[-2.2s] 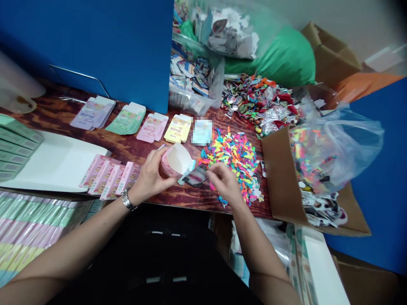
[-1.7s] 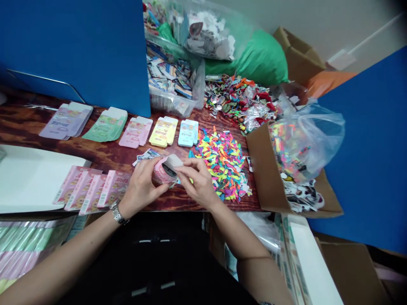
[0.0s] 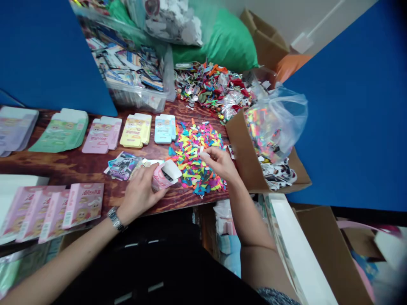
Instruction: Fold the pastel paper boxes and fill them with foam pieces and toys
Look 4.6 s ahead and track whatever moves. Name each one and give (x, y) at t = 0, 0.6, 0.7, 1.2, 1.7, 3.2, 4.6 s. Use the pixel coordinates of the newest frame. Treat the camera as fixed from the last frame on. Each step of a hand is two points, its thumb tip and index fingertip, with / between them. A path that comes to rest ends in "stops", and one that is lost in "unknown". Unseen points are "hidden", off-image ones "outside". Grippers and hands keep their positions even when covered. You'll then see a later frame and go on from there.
pink paper box: (164, 176) (157, 176) (157, 175) (159, 172) (160, 168) (157, 156) (137, 171)
dark picture card: (167, 175) (166, 170) (166, 169) (165, 165) (166, 161) (159, 149) (131, 167)
left hand: (165, 186)/(160, 164) (161, 182)/(156, 160) (163, 181)/(156, 159) (163, 180)/(155, 156) (163, 174)/(158, 153) (163, 165)/(153, 146) (148, 180)/(109, 153)
right hand: (200, 155)/(200, 159) (165, 175)/(156, 166) (165, 172)/(156, 166) (211, 117)/(211, 111) (209, 111)/(211, 106) (178, 127)/(175, 127) (136, 135)/(134, 132)

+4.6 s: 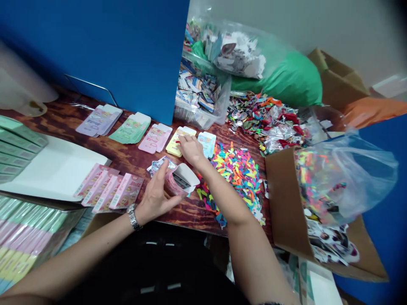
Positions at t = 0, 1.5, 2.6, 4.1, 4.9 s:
pink paper box: (179, 181) (178, 179) (172, 181) (128, 190) (128, 190)
pink paper box: (155, 138) (155, 138) (155, 138) (158, 150) (180, 176)
left hand: (183, 192)/(166, 161) (179, 193)/(174, 165) (173, 192)/(164, 162) (167, 173)/(137, 138) (175, 191)/(178, 171)
right hand: (181, 145)/(179, 141) (188, 180)/(181, 170) (178, 192)/(171, 178) (161, 146)/(156, 138) (189, 185)/(187, 169)

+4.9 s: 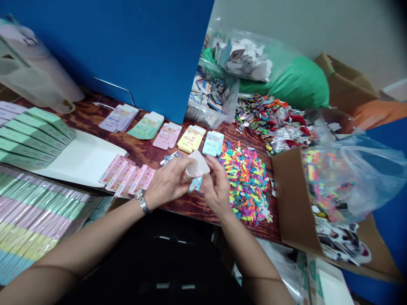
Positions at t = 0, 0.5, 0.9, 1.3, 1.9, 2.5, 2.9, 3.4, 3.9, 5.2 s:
pink paper box: (193, 167) (189, 167) (190, 169) (179, 168) (173, 161) (179, 169) (193, 176) (203, 186) (206, 188) (202, 180)
blue and gold picture card: hidden hidden hidden hidden (194, 168) (205, 162) (197, 174) (206, 184) (210, 187) (206, 181)
left hand: (188, 180)/(193, 160) (188, 179)/(186, 150) (190, 179)/(187, 148) unknown
right hand: (203, 172)/(202, 158) (196, 170)/(189, 165) (195, 169)/(195, 155) (192, 165)/(192, 154) (202, 165)/(200, 160) (219, 168)/(215, 159) (252, 187)/(249, 179) (270, 208)/(269, 201) (262, 197)/(261, 193) (244, 144)/(243, 140)

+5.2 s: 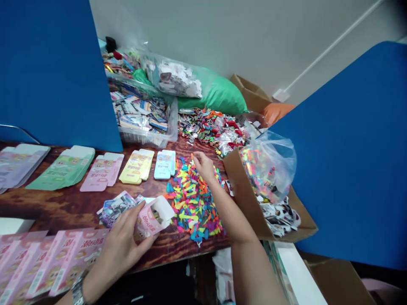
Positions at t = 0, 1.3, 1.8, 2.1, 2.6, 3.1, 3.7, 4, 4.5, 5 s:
pink paper box: (153, 219) (148, 197) (148, 195) (144, 194) (127, 207) (97, 241) (87, 261) (87, 260) (95, 259) (49, 287)
row of pink paper boxes: (32, 264) (32, 264) (32, 264) (32, 264) (32, 264) (32, 264) (32, 264) (32, 264) (32, 264) (15, 260)
blue and gold picture card: (158, 217) (152, 205) (152, 204) (149, 201) (140, 206) (127, 214) hidden hidden hidden hidden
left hand: (153, 230)/(144, 202) (147, 218)/(141, 191) (147, 217)/(141, 190) (146, 213)/(138, 189) (140, 215)/(129, 192) (136, 231)/(115, 202) (131, 238)/(107, 209) (131, 237)/(106, 210) (125, 252)/(115, 219) (66, 263)/(59, 233)
right hand: (193, 158)/(192, 155) (190, 138)/(191, 136) (188, 137)/(188, 133) (188, 140)/(188, 139) (145, 203)/(142, 204) (142, 217)/(131, 211) (131, 231)/(122, 231) (131, 231)/(116, 231) (134, 233)/(126, 220) (106, 249)/(105, 229)

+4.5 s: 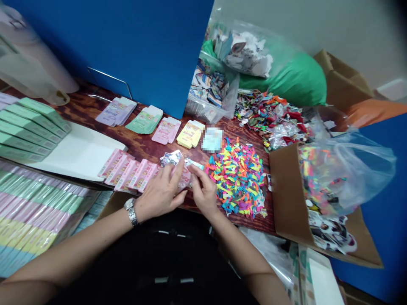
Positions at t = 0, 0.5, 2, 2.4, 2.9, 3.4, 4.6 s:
pink paper box: (147, 176) hidden (134, 156) (62, 128) (54, 122) (66, 125) (66, 125)
pink paper box: (183, 175) (157, 180) (136, 151) (64, 121) (59, 115) (73, 119) (73, 119)
row of pink paper boxes: (123, 171) (121, 167) (111, 164) (41, 142) (31, 139) (55, 143) (55, 143)
yellow paper box: (190, 135) (190, 135) (190, 135) (190, 135) (190, 135) (190, 135) (199, 130)
left hand: (183, 187)/(185, 160) (151, 177)/(152, 157) (113, 180)/(103, 158) (62, 160)/(39, 141) (60, 161)/(20, 136) (142, 168)/(142, 147) (203, 139)/(192, 118)
right hand: (192, 178)/(188, 166) (169, 182)/(169, 169) (139, 173)/(128, 150) (78, 138)/(66, 115) (73, 136)/(62, 109) (170, 167)/(169, 157) (189, 173)/(187, 163)

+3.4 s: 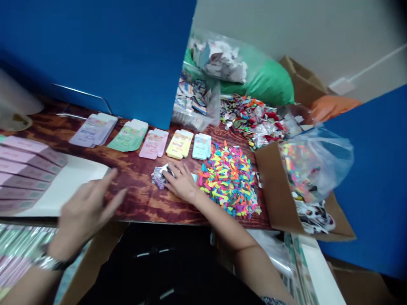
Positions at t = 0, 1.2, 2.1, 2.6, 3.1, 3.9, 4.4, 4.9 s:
yellow paper box: (179, 144) (188, 139) (195, 164) (193, 177) (189, 178) (181, 183) (171, 177) (175, 181)
light blue picture card: hidden hidden hidden hidden hidden hidden (195, 192) (194, 182)
left hand: (134, 192)/(132, 170) (194, 148)/(180, 127) (195, 173)/(195, 150) (190, 187)/(195, 169) (186, 188)/(190, 161) (192, 197)/(182, 161) (179, 189)/(172, 167) (181, 189)/(178, 173)
right hand: (164, 183)/(162, 172) (184, 186)/(181, 176) (203, 170)/(198, 165) (205, 180)/(201, 168) (198, 180)/(193, 173) (194, 184)/(191, 173) (208, 192)/(207, 190) (209, 185)/(200, 181)

